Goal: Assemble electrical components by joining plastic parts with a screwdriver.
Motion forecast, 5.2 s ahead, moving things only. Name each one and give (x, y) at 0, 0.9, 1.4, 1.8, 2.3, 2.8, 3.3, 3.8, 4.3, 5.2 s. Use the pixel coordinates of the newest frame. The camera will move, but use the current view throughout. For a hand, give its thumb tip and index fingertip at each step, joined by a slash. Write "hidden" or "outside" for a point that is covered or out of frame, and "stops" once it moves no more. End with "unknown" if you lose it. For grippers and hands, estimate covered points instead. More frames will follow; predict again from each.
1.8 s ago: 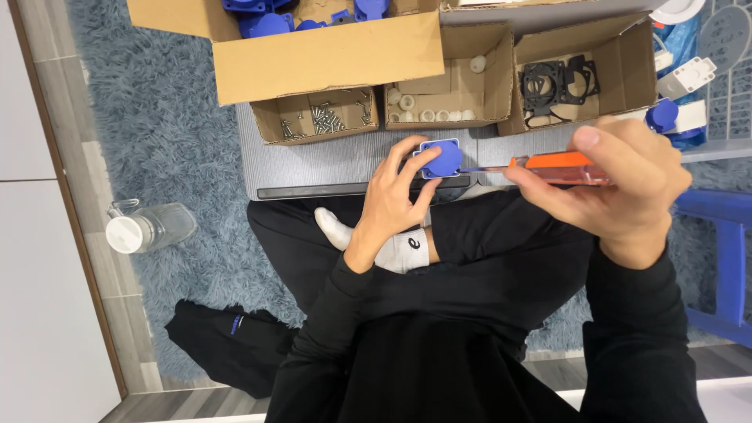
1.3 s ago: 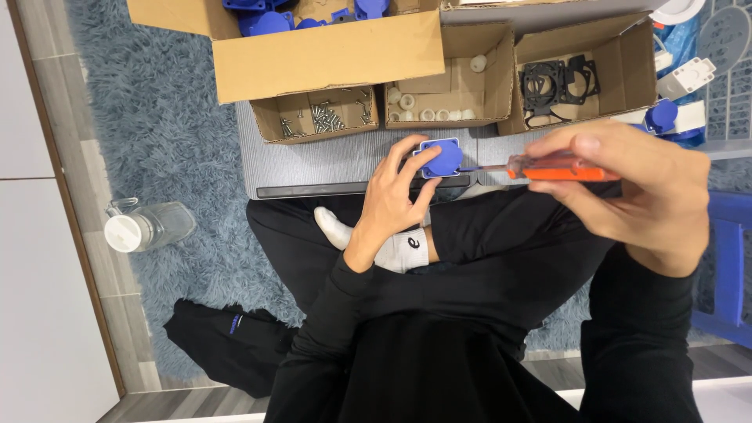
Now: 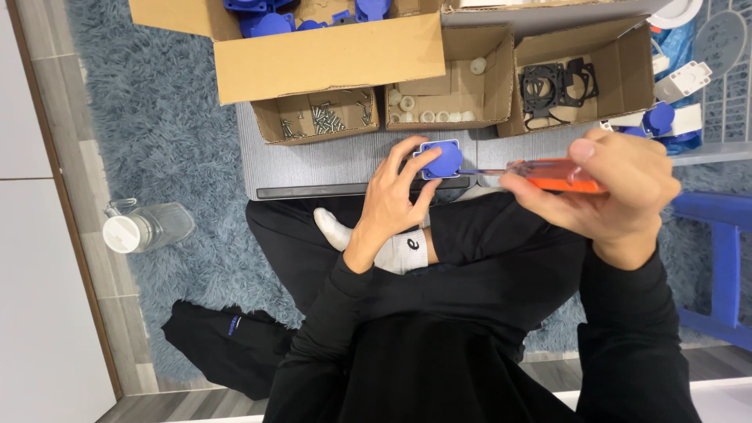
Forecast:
orange-handled screwdriver: (538, 175) (538, 169) (532, 182) (538, 184) (538, 170) (541, 164) (599, 176) (404, 114) (476, 131) (549, 166)
small metal screw: hidden hidden hidden hidden hidden hidden hidden hidden (338, 103) (401, 157)
left hand: (436, 178)/(436, 151) (437, 177)/(437, 149) (438, 176)/(438, 149) (437, 175)/(439, 148) (438, 176)/(439, 149) (438, 175)/(440, 150) (442, 172)/(443, 153) (442, 171)/(445, 150) (431, 177)/(421, 142) (393, 162)/(405, 150)
right hand: (504, 178)/(576, 142) (539, 189)/(573, 147) (511, 185)/(554, 165) (531, 200)/(554, 158) (528, 190)/(570, 141) (513, 173)/(591, 128) (645, 190)/(680, 149) (411, 128)/(429, 104) (505, 139)/(555, 129) (591, 173)/(644, 151)

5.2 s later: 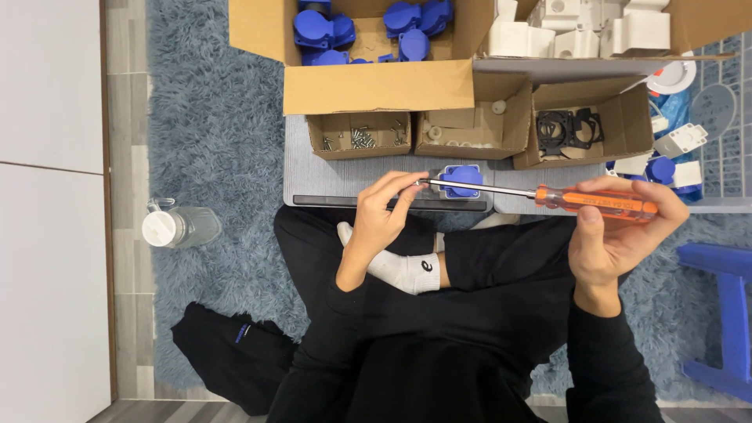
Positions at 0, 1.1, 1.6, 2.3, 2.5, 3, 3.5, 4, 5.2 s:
orange-handled screwdriver: (555, 197) (565, 198) (608, 206) (600, 200) (587, 196) (569, 198) (542, 201) (529, 203) (528, 209)
white socket box with blue cap: (461, 181) (461, 181) (465, 181) (448, 195) (448, 197) (447, 211) (450, 213) stops
small metal screw: (424, 181) (437, 189) (484, 212) (482, 205) (479, 205) (475, 208) hidden hidden hidden
left hand: (416, 186)/(427, 177) (427, 191)/(439, 184) (461, 196)/(462, 162) (462, 201)/(440, 174) (469, 204)/(439, 178) (456, 228)/(446, 189) (472, 237)/(446, 194) stops
right hand: (591, 205)/(638, 189) (596, 206)/(650, 176) (646, 203)/(715, 184) (628, 205)/(715, 179) (607, 198)/(686, 168) (581, 203)/(649, 168) (543, 217)/(589, 169) (498, 219)/(541, 166) (498, 223)/(535, 175)

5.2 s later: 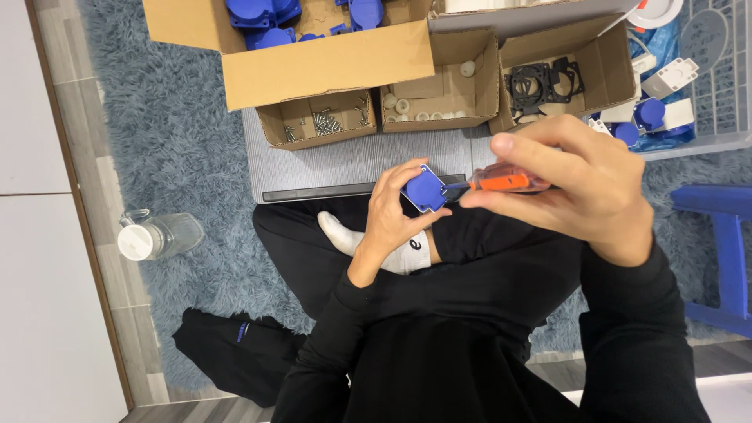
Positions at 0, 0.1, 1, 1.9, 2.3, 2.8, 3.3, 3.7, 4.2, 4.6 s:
orange-handled screwdriver: (496, 180) (493, 182) (496, 170) (492, 188) (490, 180) (486, 191) (494, 178) (486, 186) (495, 200) (475, 190)
right hand: (468, 198)/(498, 142) (459, 200)/(497, 145) (492, 185)/(503, 130) (506, 198)/(489, 162) (470, 186)/(493, 148) (492, 201)/(484, 179) (511, 193)/(493, 150) (470, 202)/(487, 164) (510, 195)/(490, 185) (469, 203)/(480, 175)

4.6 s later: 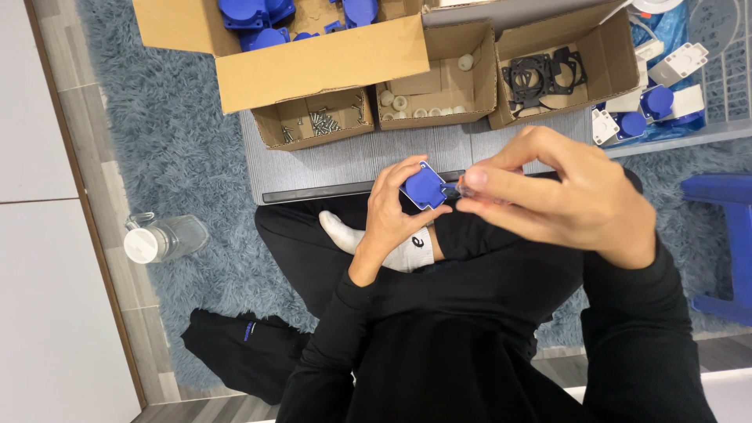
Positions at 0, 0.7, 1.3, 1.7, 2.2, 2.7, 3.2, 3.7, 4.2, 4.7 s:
orange-handled screwdriver: (466, 188) (480, 189) (568, 145) (432, 129) (393, 122) (476, 181) (502, 215) (501, 215) (509, 220) (522, 177)
white socket box with blue cap: (424, 187) (428, 184) (395, 183) (381, 166) (389, 174) (376, 222) stops
small metal screw: hidden hidden hidden hidden hidden (332, 159) (370, 202) (372, 209) (390, 222) (409, 207)
left hand: (453, 210)/(418, 166) (458, 207)/(419, 164) (459, 187)/(420, 147) (465, 174)/(420, 144) (462, 171)/(423, 146) (378, 182)/(367, 162) (372, 201)/(378, 185) (374, 209)/(377, 199) (390, 215)/(393, 212) (404, 173)/(398, 145)
right hand: (463, 201)/(470, 173) (486, 186)/(479, 169) (615, 147)/(594, 124) (475, 143)/(511, 116) (407, 127)/(427, 102) (530, 202)/(566, 181) (562, 224)/(594, 211) (561, 223)/(587, 206) (566, 234)/(590, 205) (541, 175)/(609, 142)

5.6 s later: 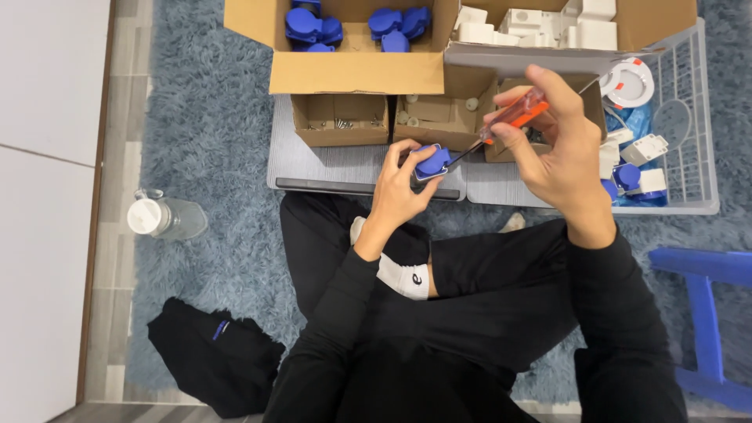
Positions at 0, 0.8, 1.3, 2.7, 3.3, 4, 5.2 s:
white socket box with blue cap: (431, 162) (438, 162) (434, 164) (439, 160) (441, 162) (446, 165) (450, 167)
right hand: (501, 123)/(530, 73) (512, 126)/(521, 57) (477, 129)/(521, 68) (483, 133)/(502, 64) (499, 129)/(494, 65) (466, 134)/(492, 78) (465, 135)/(487, 85)

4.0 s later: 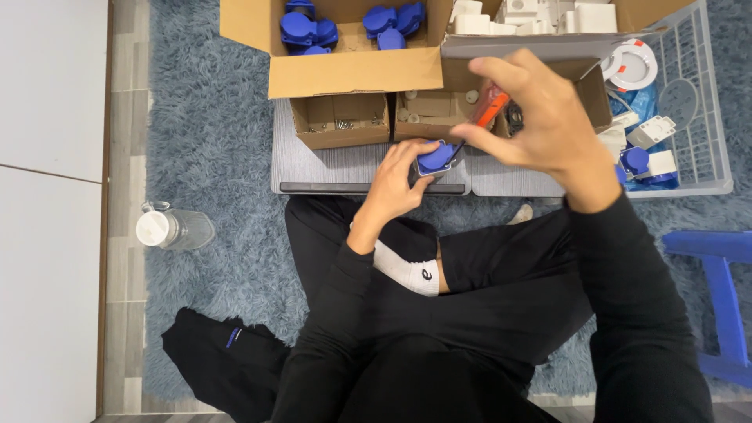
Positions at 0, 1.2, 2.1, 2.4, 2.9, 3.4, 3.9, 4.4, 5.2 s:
orange-handled screwdriver: (482, 116) (482, 116) (484, 118) (480, 117) (481, 117) (477, 121) (491, 120) (490, 121) (426, 108)
left hand: (431, 177)/(437, 145) (428, 179)/(438, 149) (429, 179)/(439, 149) (429, 179)/(438, 149) (429, 179)/(439, 149) (429, 179)/(438, 149) (431, 179)/(438, 150) (439, 181)/(447, 152) (453, 175)/(452, 145)
right hand: (454, 127)/(475, 69) (453, 128)/(471, 76) (452, 121)/(477, 83) (483, 127)/(467, 72) (452, 128)/(470, 75) (476, 129)/(468, 86) (473, 126)/(507, 80) (519, 122)/(561, 103) (434, 122)/(449, 98)

